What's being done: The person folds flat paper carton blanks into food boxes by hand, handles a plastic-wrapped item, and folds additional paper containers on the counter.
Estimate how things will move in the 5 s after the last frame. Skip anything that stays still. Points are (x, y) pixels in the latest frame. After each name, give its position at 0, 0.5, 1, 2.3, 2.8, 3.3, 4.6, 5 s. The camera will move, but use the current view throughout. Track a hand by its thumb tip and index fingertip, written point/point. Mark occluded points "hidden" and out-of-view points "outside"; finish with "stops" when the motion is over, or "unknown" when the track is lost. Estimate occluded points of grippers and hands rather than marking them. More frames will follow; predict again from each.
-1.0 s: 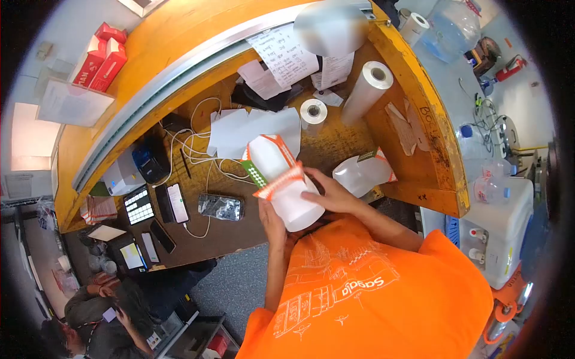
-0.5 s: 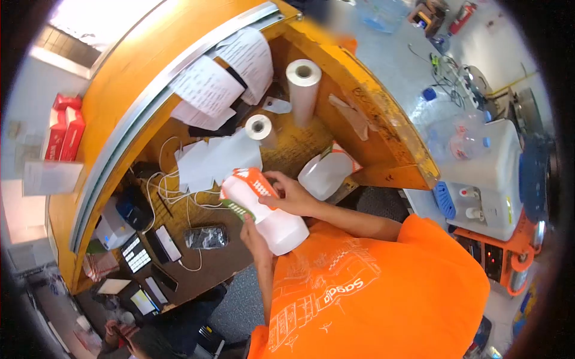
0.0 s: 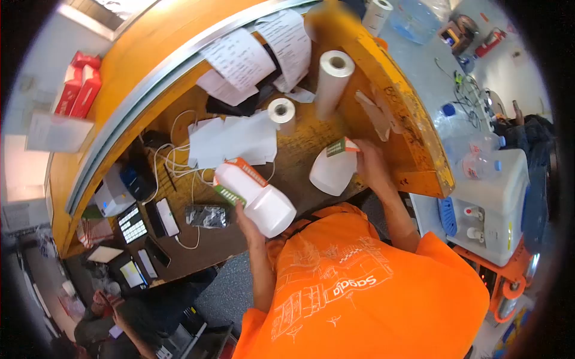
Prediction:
white paper food box with orange and green flaps: (254, 197) (265, 175) (257, 177) (273, 180) (280, 190) (276, 195) (332, 160) (332, 166)
white paper food box with orange and green flaps: (335, 166) (292, 205) (278, 200) (280, 192) (282, 189) (278, 195) (334, 160) (334, 167)
left hand: (237, 201)/(249, 195) (257, 188)/(273, 184) (244, 193)/(263, 179) (256, 197)/(270, 191) (259, 193)/(267, 187) (250, 182)/(258, 177) (318, 170)/(316, 159) (265, 165)/(256, 155)
right hand: (361, 154)/(358, 137) (293, 190)/(279, 186) (292, 210)/(277, 207) (287, 173)/(291, 148) (287, 166)/(289, 150) (282, 176)/(276, 156) (343, 154)/(364, 126) (344, 157)/(356, 130)

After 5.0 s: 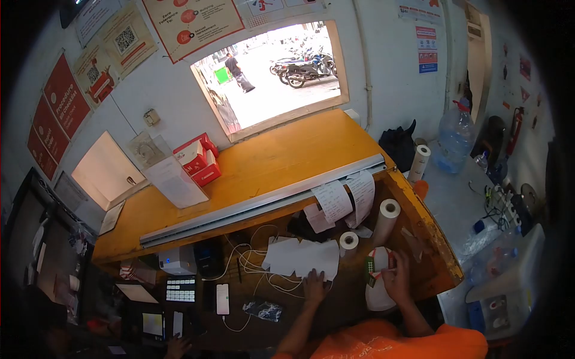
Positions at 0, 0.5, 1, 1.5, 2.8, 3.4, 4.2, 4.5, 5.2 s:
flat white carton blank with yellow and orange print: (302, 258) (302, 260) (302, 264) (302, 264) (320, 299) (325, 292) (318, 294) (322, 293) (315, 295)
left hand: (328, 279)/(323, 270) (318, 279)/(316, 277) (318, 284)/(320, 273) (319, 282)/(319, 274) (303, 295)/(302, 291) (323, 290)/(325, 288) (325, 297)/(323, 289) (321, 296)/(320, 293) (328, 299)/(326, 293)
right hand: (388, 271)/(398, 252) (379, 273)/(385, 258) (366, 277)/(370, 263) (359, 280)/(361, 267) (331, 294)/(329, 287) (333, 288)/(333, 284) (332, 292)/(329, 288) stops

